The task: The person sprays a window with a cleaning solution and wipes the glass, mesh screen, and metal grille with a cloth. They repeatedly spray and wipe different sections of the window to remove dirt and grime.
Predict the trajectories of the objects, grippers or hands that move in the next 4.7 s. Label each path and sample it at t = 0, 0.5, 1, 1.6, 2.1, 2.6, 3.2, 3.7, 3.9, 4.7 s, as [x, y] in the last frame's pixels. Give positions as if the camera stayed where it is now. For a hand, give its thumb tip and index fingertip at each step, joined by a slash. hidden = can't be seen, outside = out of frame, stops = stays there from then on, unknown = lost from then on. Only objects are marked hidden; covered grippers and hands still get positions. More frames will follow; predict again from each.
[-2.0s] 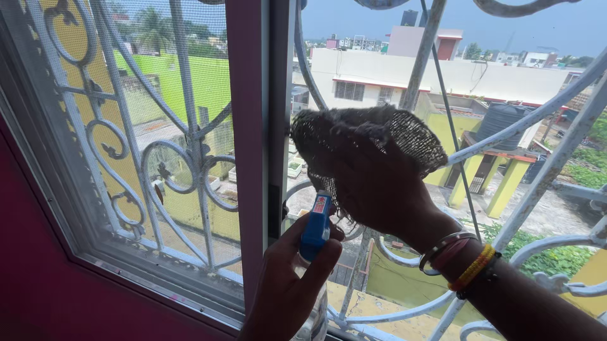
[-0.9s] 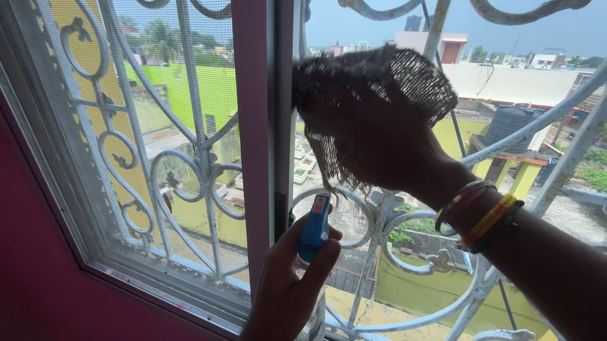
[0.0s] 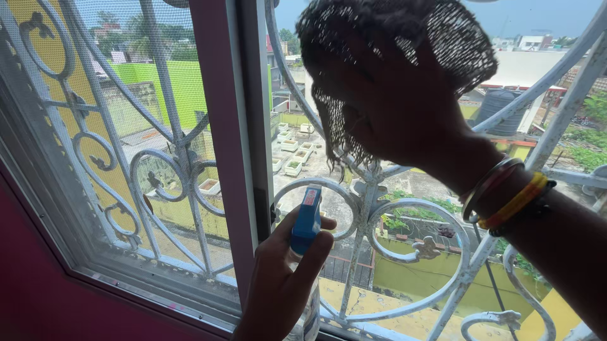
clear spray bottle with blue nozzle: [302, 265] [301, 265] [310, 269] [348, 269] [392, 276] [387, 274] [342, 265] [316, 271] [311, 271] [310, 271]
grey loosely woven cloth: [394, 57] [342, 182] [409, 42] [538, 66] outside outside [504, 95] [397, 152] [368, 178] [353, 125]
left hand: [326, 233]/[329, 227] [325, 235]/[315, 213] [336, 238]/[331, 221] [380, 239]/[372, 217] [432, 250]/[420, 228] [425, 248]/[416, 228] [373, 240]/[374, 225] [343, 240]/[343, 227] [338, 238]/[338, 224] [337, 240]/[336, 221]
right hand: [350, 98]/[317, 57] [318, 216]/[311, 201] [368, 65]/[336, 35] [496, 61]/[487, 18] [598, 99]/outside [570, 102]/outside [429, 113]/[435, 53] [359, 182]/[339, 146] [331, 206]/[323, 174] [316, 164]/[283, 140]

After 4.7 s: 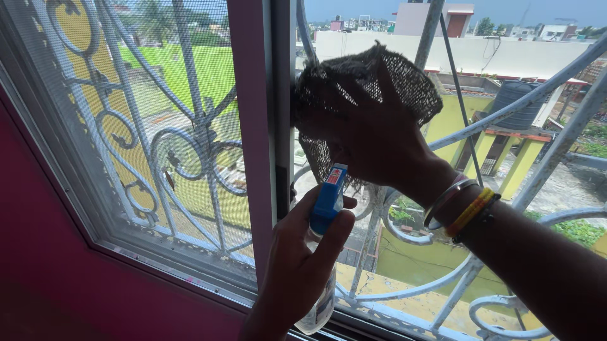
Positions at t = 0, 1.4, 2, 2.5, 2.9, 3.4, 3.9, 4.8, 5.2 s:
clear spray bottle with blue nozzle: [320, 246] [437, 274] [437, 284] [441, 289] [440, 299] [435, 303] [433, 304] [438, 314] [434, 319]
grey loosely woven cloth: [366, 99] outside [583, 200] [579, 219] [601, 266] [572, 289] [553, 335] [588, 319] outside
left hand: [348, 215]/[346, 198] [479, 251]/[470, 240] [475, 259]/[468, 248] [480, 272]/[473, 258] [479, 282]/[471, 268] [473, 287]/[469, 268] [470, 293]/[465, 270] [472, 308]/[469, 286] [468, 312]/[465, 280]
right hand: [326, 142]/[294, 115] outside [511, 182]/[585, 149] [518, 217]/[568, 178] [506, 245]/outside [501, 266]/outside [506, 318]/[593, 339] [545, 310]/outside [532, 328]/outside

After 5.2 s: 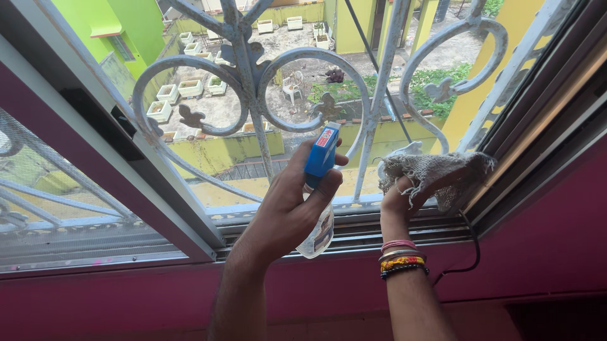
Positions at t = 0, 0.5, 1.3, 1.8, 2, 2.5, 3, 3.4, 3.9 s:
clear spray bottle with blue nozzle: [317, 191] [295, 197] [248, 204] [222, 215] [223, 214] [207, 216] [155, 214] [130, 224] [133, 232]
grey loosely woven cloth: [436, 176] [405, 193] [320, 190] [326, 195] [343, 191] [394, 146] [303, 116] [225, 135] [241, 201]
left hand: [340, 173]/[338, 147] [317, 177]/[315, 150] [266, 178]/[264, 152] [238, 187]/[238, 163] [240, 187]/[241, 167] [220, 191]/[224, 173] [165, 187]/[167, 161] [143, 200]/[142, 174] [149, 207]/[144, 177]
right hand: [413, 167]/[450, 166] [405, 183]/[397, 179] [341, 179]/[320, 168] [348, 173]/[322, 165] [370, 176]/[345, 165] [379, 129]/[406, 120] [271, 137]/[278, 94] [204, 169]/[170, 145] [222, 228]/[198, 209]

